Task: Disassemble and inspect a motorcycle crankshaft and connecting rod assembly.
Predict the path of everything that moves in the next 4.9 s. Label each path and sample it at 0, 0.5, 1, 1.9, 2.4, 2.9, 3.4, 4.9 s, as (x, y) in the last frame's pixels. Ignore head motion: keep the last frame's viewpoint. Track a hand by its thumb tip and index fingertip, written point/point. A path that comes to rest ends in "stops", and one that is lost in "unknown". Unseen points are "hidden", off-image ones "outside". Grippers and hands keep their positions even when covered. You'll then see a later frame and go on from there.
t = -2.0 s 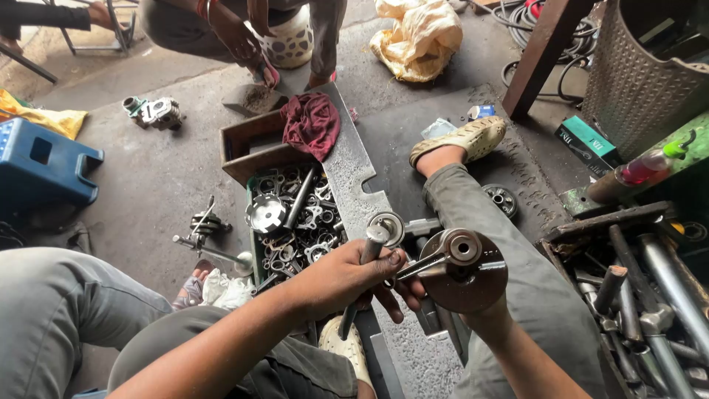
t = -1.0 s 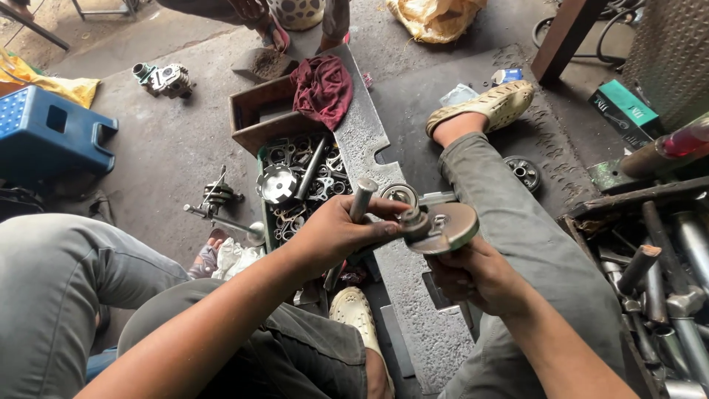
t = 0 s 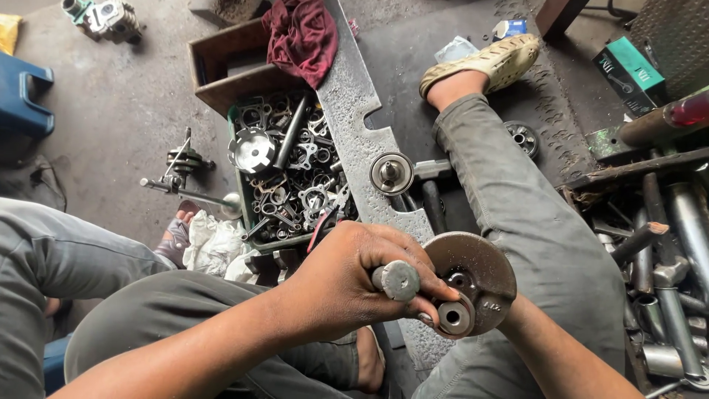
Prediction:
crankshaft half with round web and shaft: (469, 283) (468, 247) (464, 208) (476, 192) (483, 193) (463, 188) (453, 188) (457, 181)
steel punch rod: (395, 280) (395, 234) (399, 203) (357, 182) (359, 192) (392, 225) (387, 162) (329, 234)
steel connecting rod: (446, 310) (439, 262) (429, 218) (394, 196) (398, 200) (405, 241) (391, 227) (391, 227)
left hand: (434, 325)/(451, 296) (428, 271)/(444, 244) (427, 215)/(405, 243) (393, 190)/(405, 174) (394, 195)/(409, 186) (402, 238)/(401, 237) (425, 165)/(432, 158) (403, 236)/(400, 214)
right hand: (444, 308)/(430, 276) (435, 267)/(431, 263) (431, 222)/(439, 197) (439, 204)/(436, 185) (446, 204)/(435, 185) (437, 205)/(442, 182) (433, 206)/(441, 177) (446, 190)/(442, 195)

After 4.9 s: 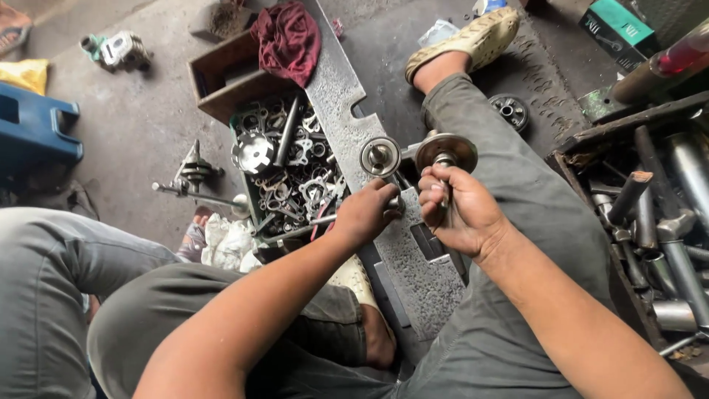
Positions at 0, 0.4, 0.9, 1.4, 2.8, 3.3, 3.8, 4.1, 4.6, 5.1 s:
crankshaft half with round web and shaft: (445, 157) (444, 160) (436, 162) (414, 177) (410, 184) (409, 186) (398, 173) (426, 184) (439, 189) (430, 180)
steel punch rod: (327, 219) (330, 217) (352, 218) (370, 191) (348, 178) (351, 181) (349, 175) (346, 133) (322, 137) (314, 21)
left hand: (399, 217)/(396, 196) (399, 214)/(390, 196) (404, 206)/(386, 186) (389, 205)/(388, 181) (374, 176)/(380, 199) (376, 184)/(370, 210) (375, 175)/(378, 196) (385, 129)/(394, 160) (350, 48)/(367, 70) (340, 4)/(368, 10)
right hand: (436, 167)/(432, 173) (440, 163)/(431, 176) (435, 164)/(426, 179) (421, 188)/(411, 207) (401, 203)/(410, 153) (402, 209)/(412, 155) (393, 180)/(397, 148) (438, 148)/(391, 167) (443, 167)/(402, 181) (436, 166)/(403, 173)

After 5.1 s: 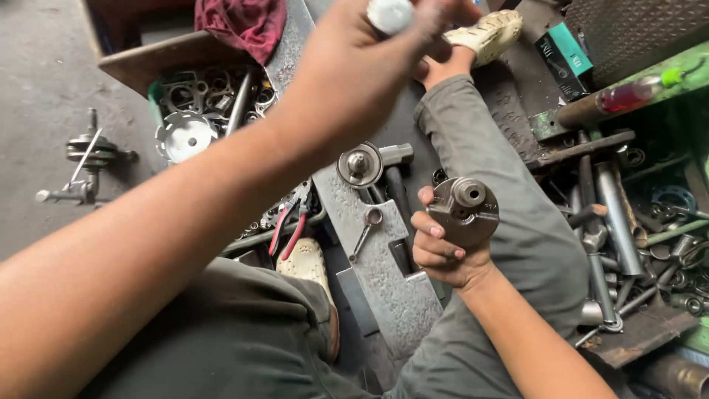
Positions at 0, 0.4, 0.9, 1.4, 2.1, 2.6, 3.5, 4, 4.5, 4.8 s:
crankshaft half with round web and shaft: (463, 212) (454, 210) (447, 212) (410, 93) (379, 90) (361, 96) (364, 91) (360, 88) (370, 108) (366, 112)
steel punch rod: (389, 16) (408, 41) (387, 59) (350, 119) (341, 118) (352, 121) (358, 117) (356, 111) (336, 70) (344, 61)
left hand: (451, 4)/(472, 14) (459, 34)/(476, 40) (440, 63)/(447, 60) (380, 128)/(378, 133) (374, 123)/(374, 129) (379, 130)/(378, 123) (385, 125)/(384, 122) (385, 118)/(382, 114) (369, 60)/(380, 57) (377, 55)/(388, 52)
right hand: (469, 196)/(429, 200) (471, 181)/(419, 200) (460, 187)/(415, 197) (413, 69)/(397, 70) (372, 84)/(375, 67) (351, 99)/(355, 73) (361, 106)/(359, 78) (359, 116)/(359, 71) (371, 123)/(370, 84) (367, 125)/(367, 93)

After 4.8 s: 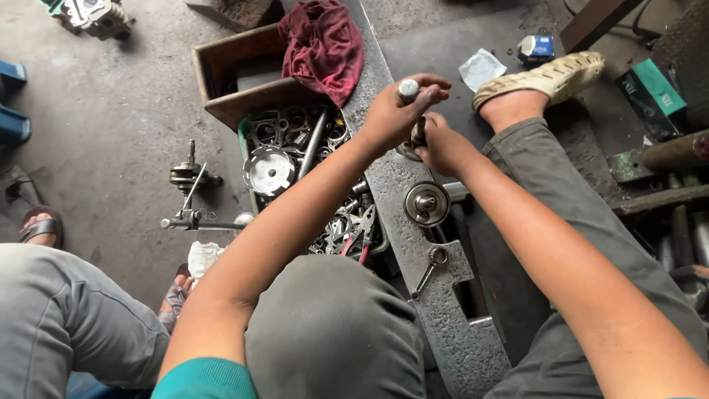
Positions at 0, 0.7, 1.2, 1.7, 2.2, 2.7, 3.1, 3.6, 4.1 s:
steel punch rod: (407, 94) (408, 111) (406, 108) (416, 109) (414, 110) (420, 110) (410, 96) (412, 105) (429, 109)
steel hammer with long handle: (454, 193) (455, 191) (459, 185) (559, 181) (429, 93) (430, 113) (431, 124) outside (533, 101)
left hand: (437, 91)/(446, 89) (430, 125)/(433, 129) (428, 121)/(430, 127) (431, 124)/(435, 126) (425, 128)/(432, 125) (435, 126)/(436, 128) (438, 127)/(441, 126) (434, 121)/(437, 125) (441, 125)/(443, 122)
right hand: (415, 151)/(417, 122) (446, 212)/(467, 187) (464, 191)/(490, 183) (554, 234)/(552, 242) (456, 144)/(482, 112) (669, 227)/(674, 208) (473, 181)/(494, 161) (702, 339)/(688, 343) (576, 132)/(591, 119)

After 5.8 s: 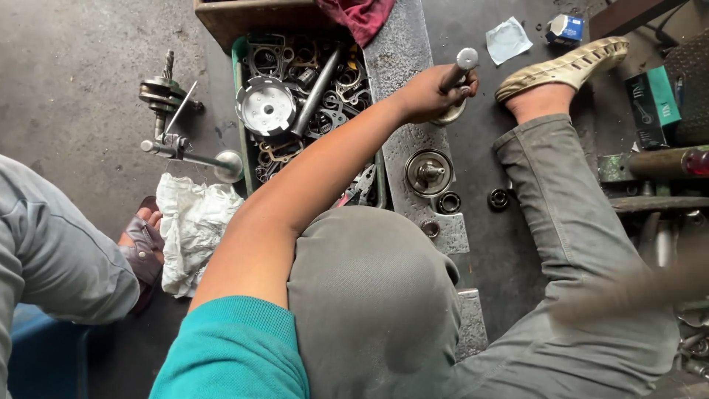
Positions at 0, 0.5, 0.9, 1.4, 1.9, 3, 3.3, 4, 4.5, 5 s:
steel hammer with long handle: hidden (506, 131) (520, 125) (538, 119) (514, 46) (590, 127) (502, 55) (574, 134) (528, 81) (537, 193)

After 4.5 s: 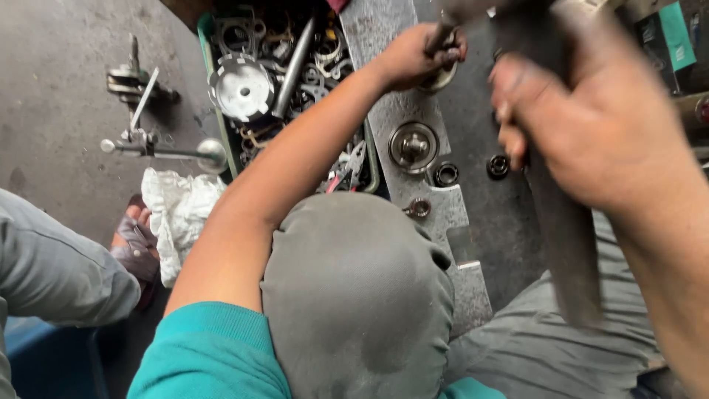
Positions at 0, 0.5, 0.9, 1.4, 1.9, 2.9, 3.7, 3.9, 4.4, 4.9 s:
crankshaft half with round web and shaft: (439, 75) (437, 66) (450, 57) (429, 41) (423, 54) (408, 60) stops
steel punch rod: (439, 37) (439, 27) (451, 22) (453, 64) (425, 63) (327, 64) (362, 83) stops
steel connecting rod: (415, 209) (415, 209) (415, 209) (415, 209) (415, 209) (414, 196) (421, 189) (417, 190) (415, 189) (420, 185)
steel hammer with long handle: (526, 28) (539, 163) (467, 127) (486, 158) (472, 154) (477, 145) stops
left hand: (452, 57)/(460, 55) (459, 50)/(461, 45) (463, 44)/(463, 42) (442, 65)/(470, 59) (421, 59)/(439, 58) (337, 64)/(340, 60) (400, 194)/(380, 192) (396, 199)/(385, 203) (395, 197)/(383, 204) (398, 192)/(398, 180)
right hand: (492, 78)/(496, 39) (500, 48)/(501, 42) (467, 174)/(479, 162) (479, 185)/(492, 178) (464, 184)/(482, 168) (432, 209)/(440, 200) (435, 199)/(431, 179) (435, 201)/(432, 181) (429, 200)/(428, 179) (435, 201)/(434, 180)

